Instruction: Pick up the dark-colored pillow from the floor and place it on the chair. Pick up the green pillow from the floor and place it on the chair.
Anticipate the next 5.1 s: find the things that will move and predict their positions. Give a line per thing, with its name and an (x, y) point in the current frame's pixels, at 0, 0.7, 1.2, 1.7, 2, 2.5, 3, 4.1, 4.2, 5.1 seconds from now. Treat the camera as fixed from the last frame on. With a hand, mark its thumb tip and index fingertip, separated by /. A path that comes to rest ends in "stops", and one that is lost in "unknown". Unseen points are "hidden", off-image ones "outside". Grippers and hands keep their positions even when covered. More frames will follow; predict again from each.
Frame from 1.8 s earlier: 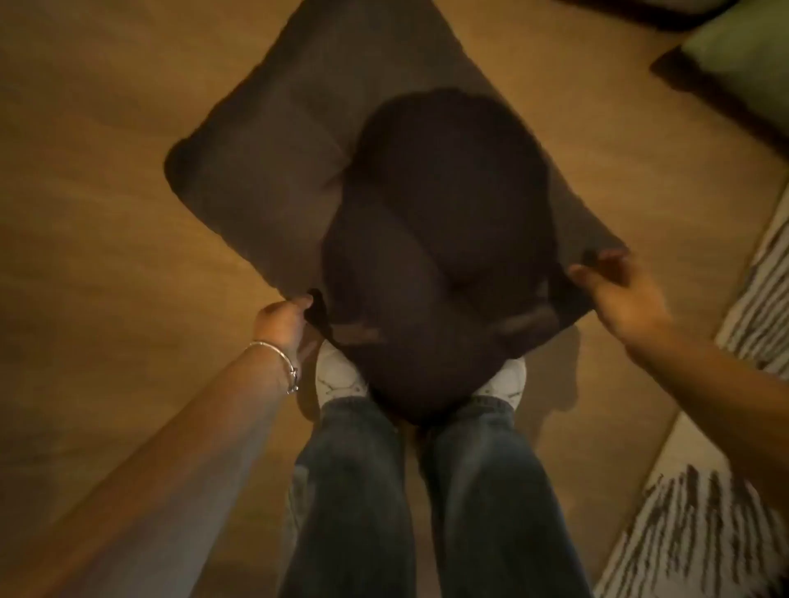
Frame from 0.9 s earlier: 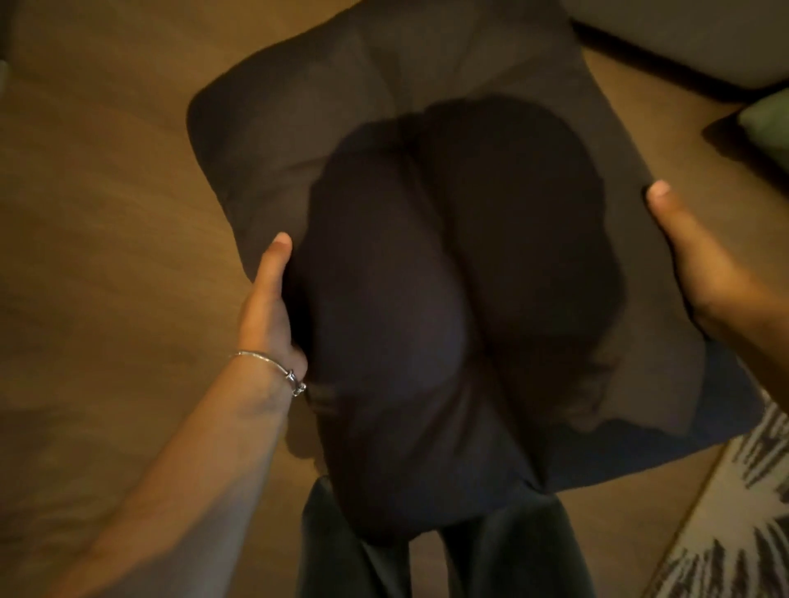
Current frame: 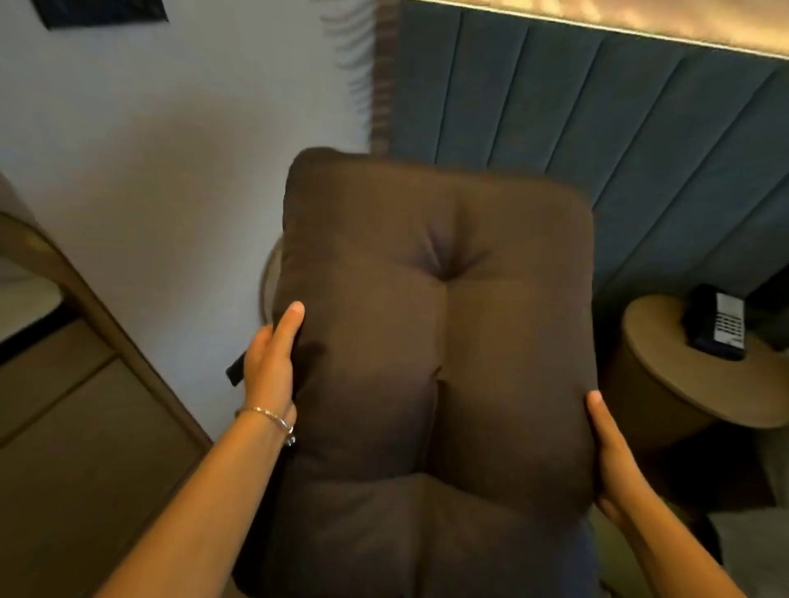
dark brown tufted pillow: (438, 382) (500, 221) (442, 170) (444, 152) (438, 147) (431, 181) stops
left hand: (303, 306)/(307, 313) (383, 150)/(360, 147) (360, 120)/(353, 125) (385, 94)/(374, 109) (389, 90)/(385, 109) (394, 127)/(389, 154) (400, 137)/(390, 146) (395, 155)/(399, 156) (394, 151)/(399, 153) (508, 125)/(510, 119)
right hand: (579, 394)/(549, 395) (653, 243)/(620, 246) (542, 162)/(551, 192) (529, 132)/(540, 165) (517, 126)/(525, 162) (492, 161)/(502, 193) (479, 154)/(492, 169) (482, 176)/(479, 176) (484, 170)/(477, 166) (555, 161)/(544, 152)

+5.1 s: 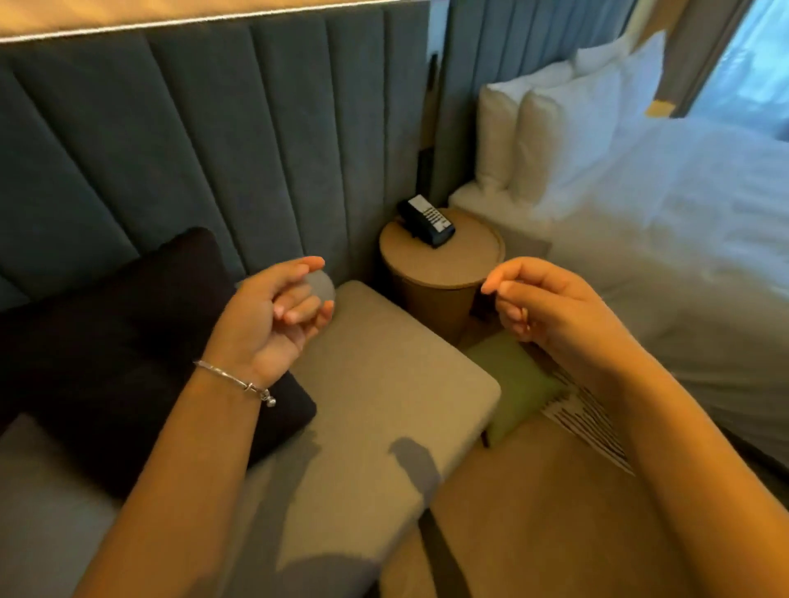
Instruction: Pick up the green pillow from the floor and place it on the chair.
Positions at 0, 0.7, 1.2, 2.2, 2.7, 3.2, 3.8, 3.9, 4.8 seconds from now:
green square pillow: (515, 380) (515, 380) (515, 380) (515, 380) (499, 370) (505, 363) (548, 255) (555, 233) (492, 281)
left hand: (307, 267)/(317, 263) (660, 262)/(688, 259) (655, 215)/(670, 211) (519, 320)/(522, 322) (471, 373)/(470, 379) (471, 366)/(467, 379) (505, 261)/(515, 267) (511, 241)/(526, 243) (408, 284)/(395, 299)
right hand: (493, 288)/(478, 292) outside outside (575, 317)/(571, 319) (516, 348)/(520, 353) (522, 337)/(520, 345) (585, 225)/(575, 232) (594, 207)/(579, 215) (521, 228)/(496, 236)

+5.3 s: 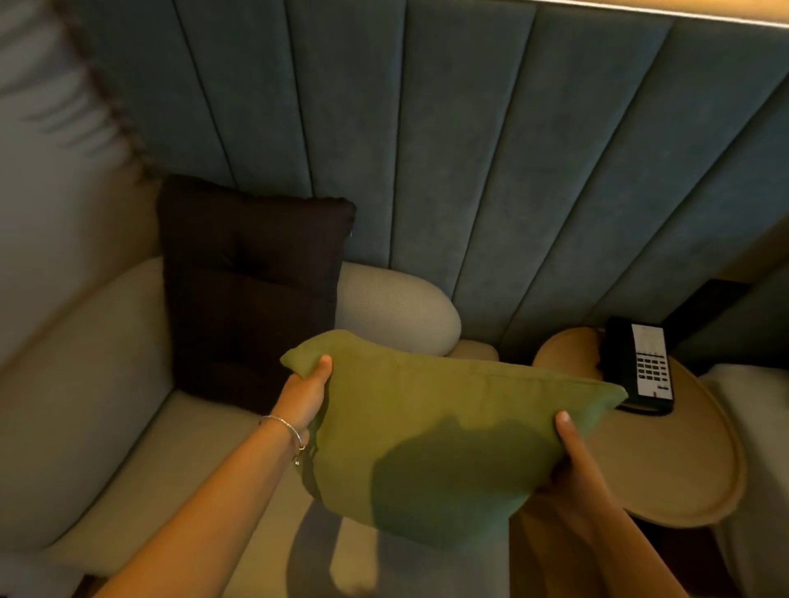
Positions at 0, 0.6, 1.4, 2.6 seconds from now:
green square pillow: (438, 438) (405, 364) (406, 344) (403, 355)
left hand: (330, 353)/(329, 362) (352, 308)/(345, 322) (400, 305)/(407, 289) (355, 303)/(353, 312)
right hand: (553, 418)/(526, 417) (462, 323)/(484, 345) (398, 306)/(396, 292) (451, 303)/(471, 312)

